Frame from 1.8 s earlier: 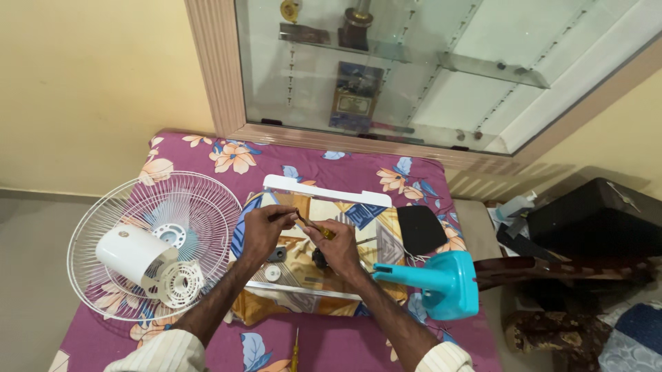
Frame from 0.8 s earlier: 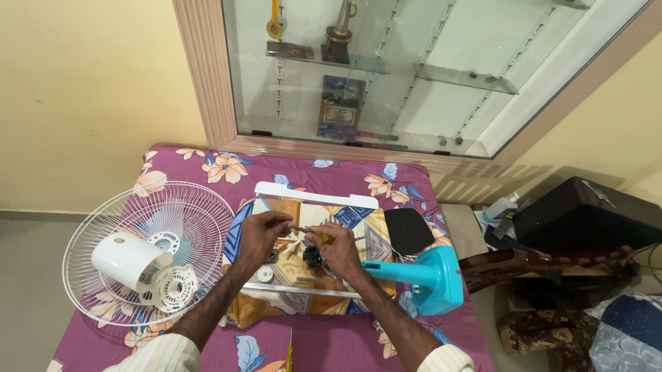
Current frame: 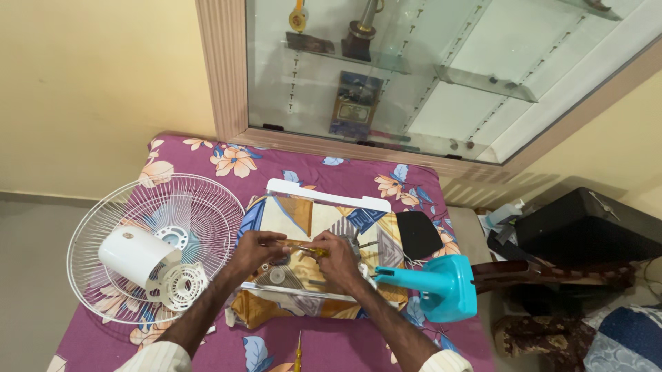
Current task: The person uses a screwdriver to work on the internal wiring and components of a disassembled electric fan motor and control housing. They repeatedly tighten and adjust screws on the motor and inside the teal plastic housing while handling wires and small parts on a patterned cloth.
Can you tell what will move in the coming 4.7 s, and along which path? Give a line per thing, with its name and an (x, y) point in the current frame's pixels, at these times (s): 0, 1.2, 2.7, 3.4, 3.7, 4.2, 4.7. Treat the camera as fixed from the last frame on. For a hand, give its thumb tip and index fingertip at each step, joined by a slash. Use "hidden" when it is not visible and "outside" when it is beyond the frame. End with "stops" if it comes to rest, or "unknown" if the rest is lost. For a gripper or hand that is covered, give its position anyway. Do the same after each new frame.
yellow-handled screwdriver: (313, 251) (292, 228) (393, 289) (377, 296) (391, 278) (398, 272) (383, 282)
white plastic pivot bracket: hidden (364, 272) (375, 284) (368, 286) (373, 280) (376, 279) (368, 278)
left hand: (284, 250)/(285, 244) (271, 240)/(270, 233) (365, 296)/(366, 283) (362, 297)/(358, 286) (360, 287)/(359, 270) (361, 283)/(360, 268) (334, 270)/(329, 232)
right hand: (313, 256)/(304, 247) (300, 235)/(290, 222) (387, 293)/(392, 284) (379, 297)/(385, 289) (382, 284)/(392, 278) (386, 276)/(399, 275) (378, 286)/(384, 279)

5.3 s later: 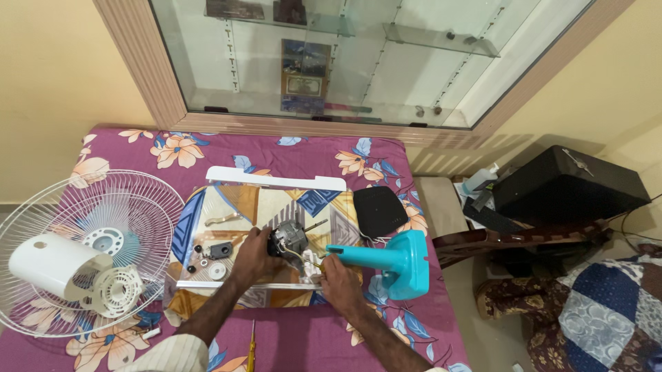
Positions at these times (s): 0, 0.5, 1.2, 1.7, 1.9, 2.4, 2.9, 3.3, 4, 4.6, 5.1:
yellow-handled screwdriver: (322, 268) (325, 266) (338, 258) (331, 234) (322, 230) (322, 242) (332, 222) stops
grey metal fan motor: (289, 239) (287, 240) (282, 241) (287, 253) stops
left hand: (286, 264)/(271, 227) (291, 264)/(270, 247) (294, 260)/(274, 253) (291, 280)/(271, 253) (290, 280)/(271, 251) (286, 274)/(271, 253) (286, 283)/(269, 244) stops
right hand: (321, 276)/(326, 267) (321, 277)/(328, 266) (328, 265)/(336, 264) (323, 237)/(318, 231) (318, 232)/(312, 221) (319, 246)/(316, 241) (321, 233)/(318, 227) (321, 226)/(320, 227) (321, 226)/(322, 230) (323, 230)/(323, 233) (320, 227)/(320, 228)

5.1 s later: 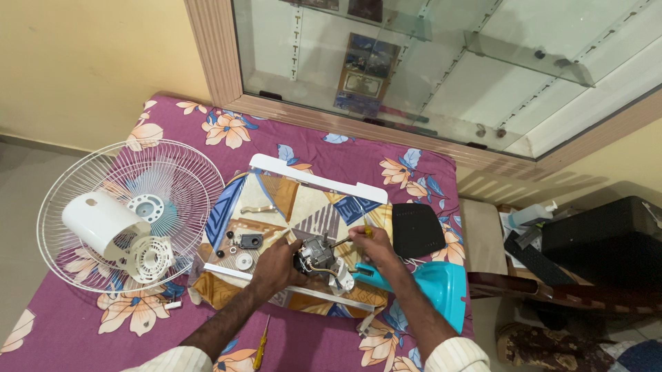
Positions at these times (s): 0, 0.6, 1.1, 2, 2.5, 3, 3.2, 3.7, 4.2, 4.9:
yellow-handled screwdriver: (367, 230) (361, 228) (344, 235) (340, 225) (349, 225) (365, 232) (384, 242) (390, 262) stops
left hand: (309, 284)/(299, 243) (306, 284)/(300, 247) (306, 284)/(302, 248) (307, 279)/(304, 248) (309, 282)/(304, 249) (307, 283)/(299, 241) (307, 282)/(298, 241) (306, 281)/(296, 242) (308, 281)/(295, 243) (310, 281)/(298, 260)
right hand: (351, 233)/(351, 234) (347, 229)/(352, 230) (326, 237)/(326, 230) (327, 226)/(328, 220) (334, 229)/(334, 222) (344, 238)/(345, 226) (364, 247)/(364, 238) (371, 266)/(370, 260) stops

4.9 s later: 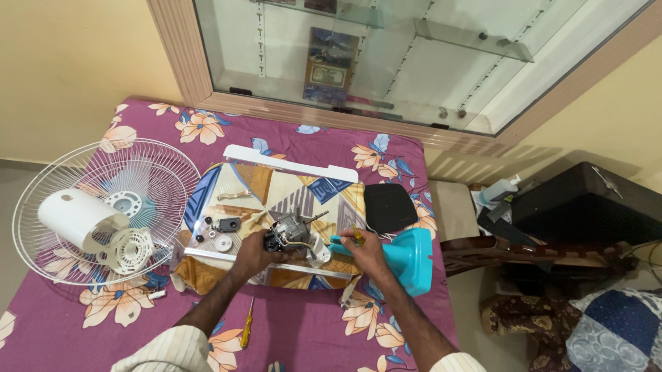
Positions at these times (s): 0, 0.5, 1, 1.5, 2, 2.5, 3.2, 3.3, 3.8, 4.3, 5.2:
yellow-handled screwdriver: (358, 236) (338, 251) (332, 253) (389, 265) (397, 267) (411, 257) (398, 258) (389, 259) (340, 262) (333, 256) (344, 253)
grey metal fan motor: (289, 232) (289, 233) (285, 227) (286, 217) stops
left hand: (286, 258)/(275, 240) (283, 258)/(273, 244) (283, 250)/(273, 245) (286, 237)/(277, 229) (287, 233)/(275, 219) (317, 258)/(305, 255) (320, 255)/(312, 255) (320, 256)/(312, 255) (316, 250)/(310, 248) (312, 256)/(313, 247) (301, 261)/(306, 253)
right hand: (342, 241)/(340, 236) (323, 254)/(326, 245) (320, 254)/(321, 248) (375, 263)/(379, 259) (388, 265)/(388, 259) (402, 253)/(400, 261) (387, 257)/(386, 262) (377, 259)/(379, 259) (330, 271)/(334, 246) (328, 259)/(330, 244) (330, 254)/(333, 246)

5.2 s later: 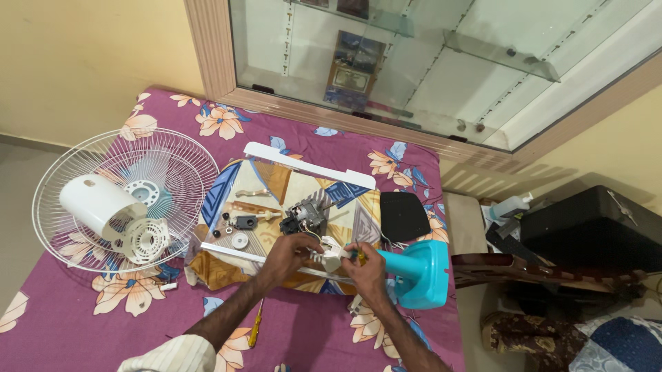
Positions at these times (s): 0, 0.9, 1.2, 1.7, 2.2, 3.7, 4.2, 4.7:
yellow-handled screwdriver: (358, 256) (335, 267) (390, 265) (462, 294) (436, 284) (419, 271) (410, 269) (408, 265)
grey metal fan motor: (307, 217) (307, 217) (307, 217) (301, 206) (304, 201) (309, 206) stops
teal plastic fan housing: (414, 272) (414, 272) (414, 272) (407, 270) (402, 261) (388, 273) (381, 276) (372, 262)
white plastic pivot bracket: (330, 254) (322, 254) (328, 249) (342, 231) stops
left hand: (314, 261)/(319, 253) (322, 255)/(318, 238) (316, 248)/(313, 234) (314, 238)/(301, 214) (310, 215)/(291, 190) (383, 329)/(378, 286) (365, 299)/(373, 272) (349, 270)/(355, 247)
right hand: (344, 257)/(348, 248) (334, 269)/(332, 260) (382, 255)/(385, 260) (434, 288)/(454, 292) (404, 286)/(420, 280) (390, 274)/(404, 273) (382, 273)/(394, 272) (383, 272)/(396, 273)

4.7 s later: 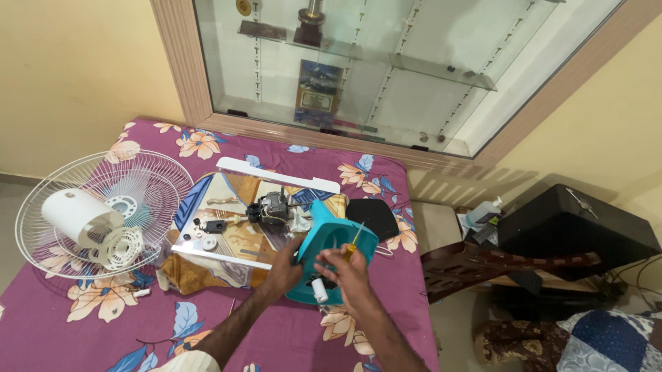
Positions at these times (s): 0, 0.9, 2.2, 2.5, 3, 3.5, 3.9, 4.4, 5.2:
yellow-handled screwdriver: (352, 246) (329, 266) (374, 241) (382, 238) (339, 220) (336, 216) (332, 217) (323, 209) (322, 209)
teal plastic fan housing: (329, 254) (320, 224) (327, 228) (333, 216) (334, 218) (333, 221) (332, 221) (328, 220) (326, 219)
left hand: (305, 260)/(310, 238) (296, 224)/(301, 219) (302, 224)/(300, 215) (303, 219)/(301, 209) (302, 214)/(306, 205) (313, 226)/(312, 211) (312, 230)/(310, 215) stops
right hand: (329, 254)/(341, 254) (306, 269)/(322, 245) (368, 243)/(369, 247) (371, 232)/(377, 238) (333, 221)/(334, 221) (340, 213)/(334, 223) (332, 210)/(334, 216) (329, 217)/(330, 210) (324, 212)/(328, 208)

